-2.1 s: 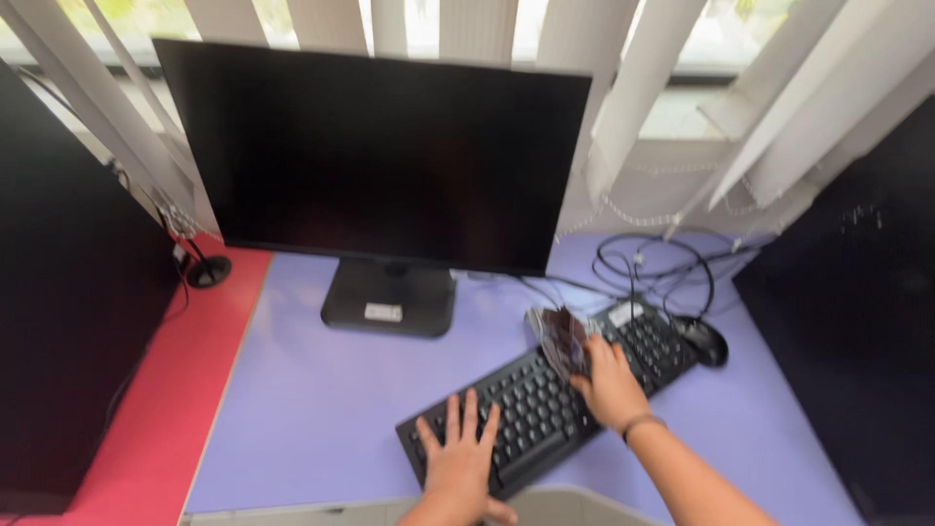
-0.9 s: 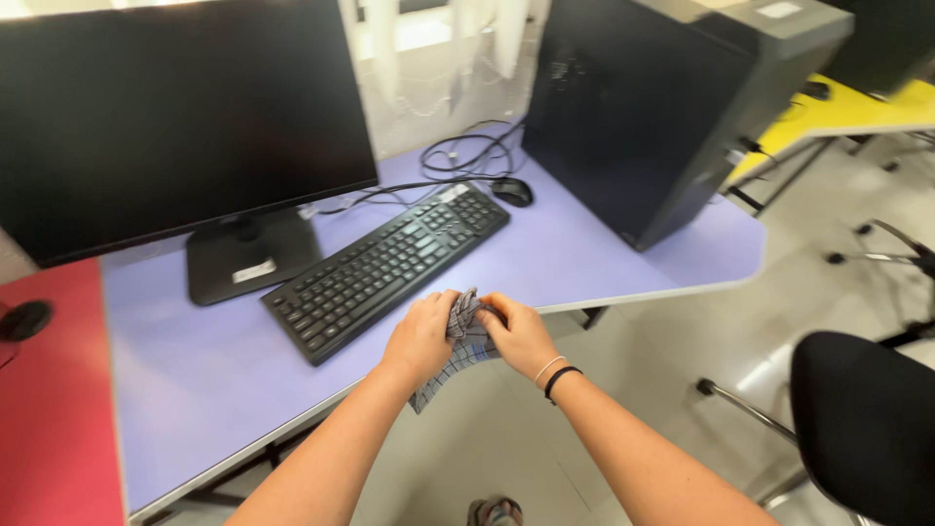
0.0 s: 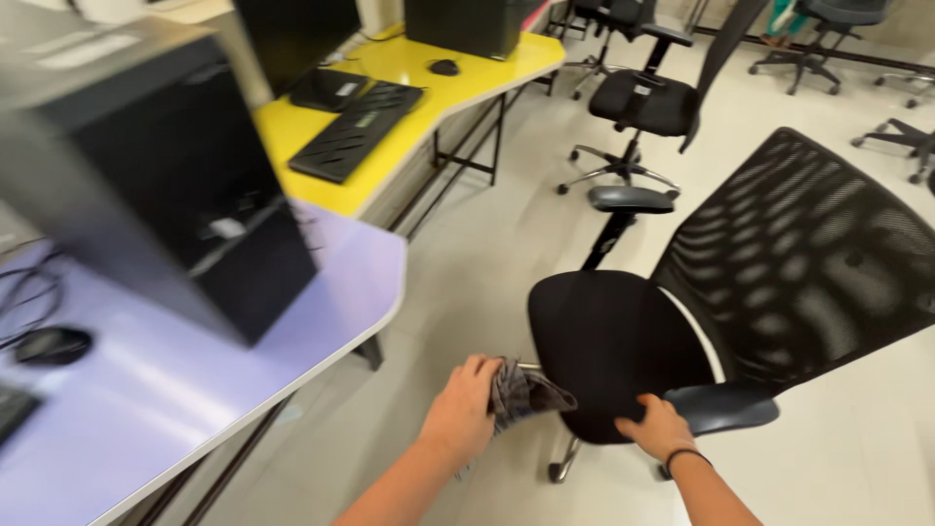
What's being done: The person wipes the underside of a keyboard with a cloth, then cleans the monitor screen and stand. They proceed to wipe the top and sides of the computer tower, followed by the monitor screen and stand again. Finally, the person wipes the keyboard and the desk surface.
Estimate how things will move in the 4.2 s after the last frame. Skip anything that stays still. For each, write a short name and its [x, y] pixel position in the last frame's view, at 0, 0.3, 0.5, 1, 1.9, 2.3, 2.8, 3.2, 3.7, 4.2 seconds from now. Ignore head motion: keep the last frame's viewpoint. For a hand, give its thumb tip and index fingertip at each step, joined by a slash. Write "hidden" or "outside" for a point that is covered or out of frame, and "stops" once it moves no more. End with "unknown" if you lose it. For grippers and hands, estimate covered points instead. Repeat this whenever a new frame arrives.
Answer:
grey and brown checked cloth: [519, 394] [604, 378] [660, 352] [697, 287] [450, 316] [209, 461] outside outside outside outside
black mesh-back office chair: [643, 348] [668, 348] [694, 335] [725, 294] [655, 384] [594, 492] outside outside outside hidden
left hand: [486, 413]/[500, 364] [576, 387]/[587, 351] [630, 359]/[641, 326] [667, 293]/[681, 265] [399, 319]/[428, 285] [140, 488]/[173, 430] outside outside outside outside
right hand: [617, 424]/[643, 397] [738, 457]/[701, 402] [765, 438]/[729, 385] [767, 395]/[743, 342] [637, 514]/[639, 433] outside/[553, 521] outside outside outside outside

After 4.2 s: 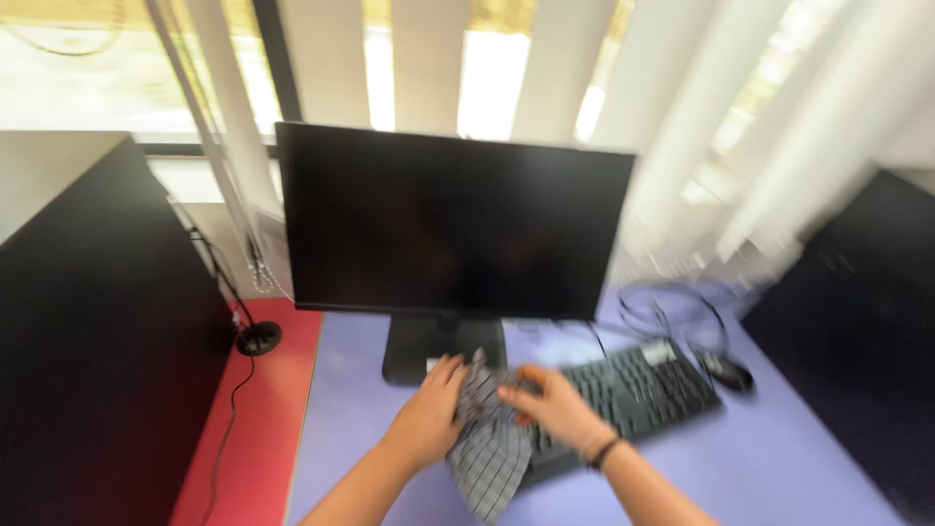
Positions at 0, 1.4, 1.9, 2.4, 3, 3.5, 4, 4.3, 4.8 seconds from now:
black keyboard: [599, 409] [599, 409] [599, 409] [599, 409] [599, 409] [582, 447] [518, 422] [522, 431] [521, 442]
grey and brown checked cloth: [488, 431] [485, 432] [516, 434] [513, 423] [591, 340] [611, 333] [550, 348] [542, 378] [416, 413]
left hand: [458, 419]/[467, 363] [425, 464]/[397, 435] [422, 471]/[396, 442] [423, 472]/[399, 442] [427, 482]/[401, 451] [475, 476]/[456, 451] [367, 424]/[354, 429] [368, 437]/[361, 434] [366, 450]/[367, 441]
right hand: [502, 388]/[505, 384] [482, 449]/[470, 427] [507, 442]/[502, 424] [502, 427]/[496, 408] [601, 342]/[607, 327] [614, 323]/[624, 314] [564, 351]/[566, 333] [518, 379]/[519, 361] [369, 438]/[356, 430]

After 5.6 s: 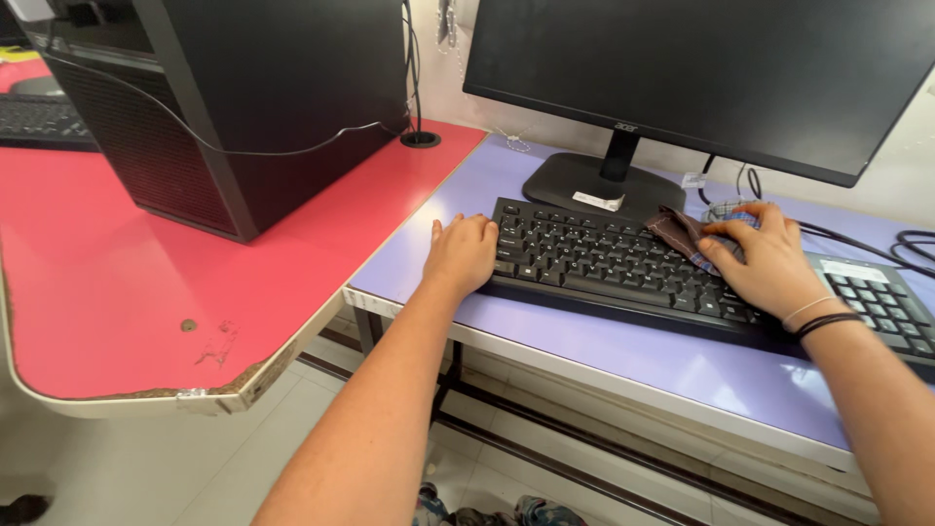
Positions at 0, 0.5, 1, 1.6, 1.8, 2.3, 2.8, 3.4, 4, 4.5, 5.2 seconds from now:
grey and brown checked cloth: [709, 238] [802, 164] [815, 185] [588, 245] [573, 240] [764, 260] [658, 246] [554, 242] [747, 270] [692, 269] [582, 246]
right hand: [705, 249]/[710, 229] [849, 120]/[854, 134] [881, 78]/[869, 70] [530, 228]/[526, 200] [501, 221]/[491, 203] [741, 248]/[740, 232] [639, 238]/[627, 223] [501, 229]/[491, 208] [724, 251]/[720, 232] [676, 265]/[666, 235] [547, 238]/[536, 214]

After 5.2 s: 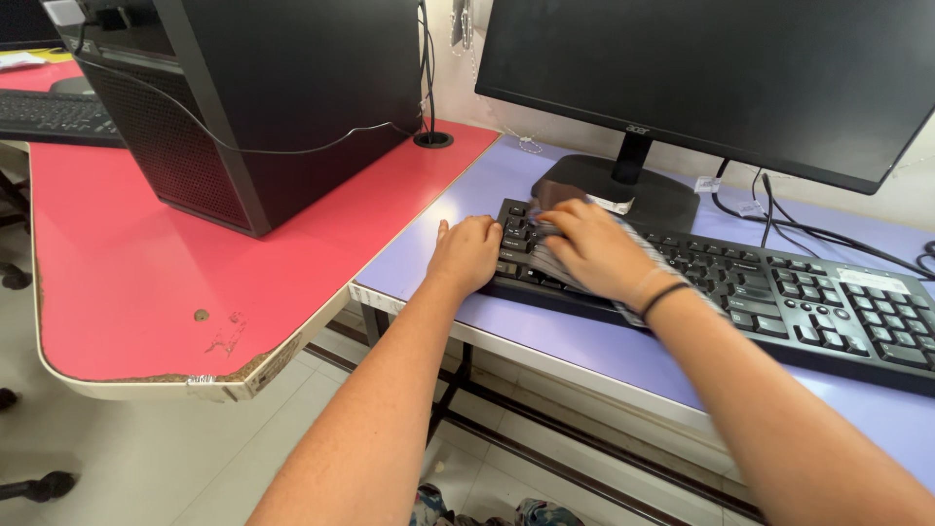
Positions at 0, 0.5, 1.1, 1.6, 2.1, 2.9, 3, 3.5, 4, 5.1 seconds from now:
grey and brown checked cloth: [587, 251] [753, 282] [561, 246] [609, 253] [805, 295] [562, 264] [578, 264] [785, 301] [574, 290] [729, 308]
right hand: [553, 243]/[542, 219] [732, 274]/[746, 248] [532, 237]/[522, 216] [597, 244]/[600, 227] [800, 285]/[801, 263] [514, 258]/[510, 230] [539, 261]/[540, 234] [763, 303]/[769, 285] [547, 285]/[540, 257] [695, 311]/[684, 290]

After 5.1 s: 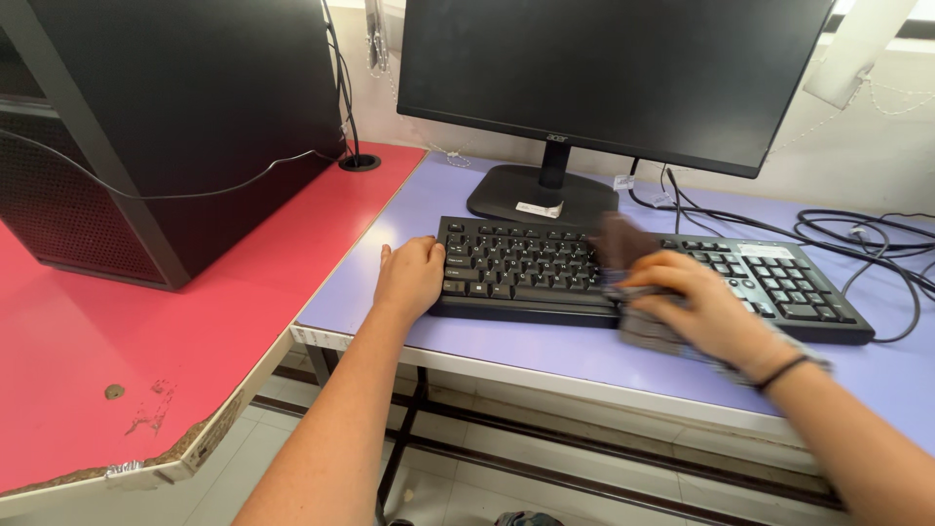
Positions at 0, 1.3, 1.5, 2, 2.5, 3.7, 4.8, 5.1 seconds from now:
black keyboard: [643, 279] [632, 279] [634, 279] [631, 285] [623, 275] [627, 275] [636, 283] [639, 281]
grey and brown checked cloth: [665, 300] [516, 291] [509, 268] [497, 281] [625, 325] [569, 306] [530, 286] [540, 295]
left hand: [436, 244]/[440, 263] [434, 244]/[440, 254] [436, 243]/[442, 249] [435, 250]/[439, 244] [439, 243]/[439, 244] [433, 240]/[434, 242] [426, 247]/[426, 249] [424, 246]/[424, 248]
right hand: [636, 306]/[624, 287] [485, 281]/[482, 247] [470, 246]/[473, 219] [450, 283]/[452, 241] [602, 332]/[577, 300] [539, 311]/[532, 297] [477, 287]/[475, 271] [483, 292]/[482, 248]

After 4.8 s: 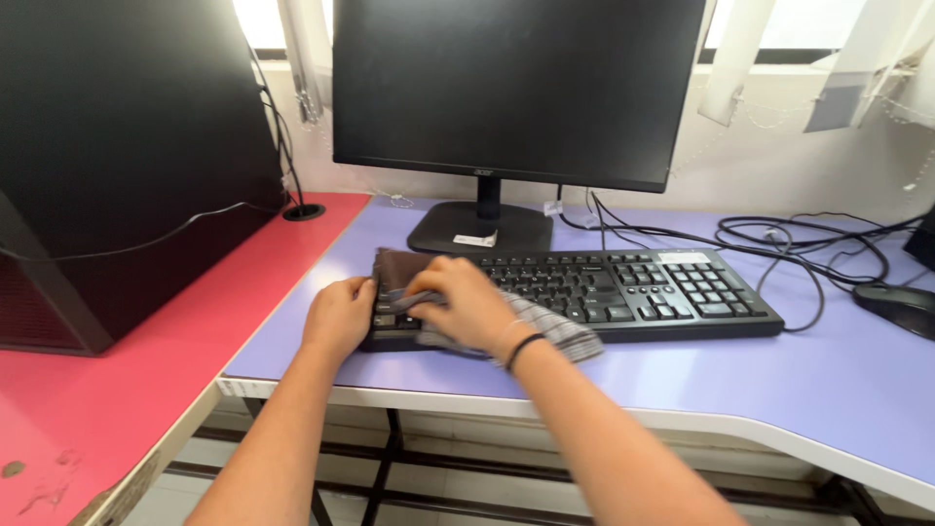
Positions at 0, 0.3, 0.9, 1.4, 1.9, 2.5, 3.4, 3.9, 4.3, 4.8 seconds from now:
grey and brown checked cloth: [465, 307] [474, 315] [609, 285] [446, 291] [494, 287] [595, 275] [520, 283] [580, 278] [498, 298] [544, 291]
right hand: [415, 312]/[413, 298] [420, 316]/[419, 276] [584, 274]/[588, 248] [383, 275]/[380, 260] [452, 275]/[449, 255] [570, 256]/[574, 247] [502, 267]/[507, 253] [562, 264]/[563, 245] [449, 287]/[436, 260] [513, 292]/[523, 265]

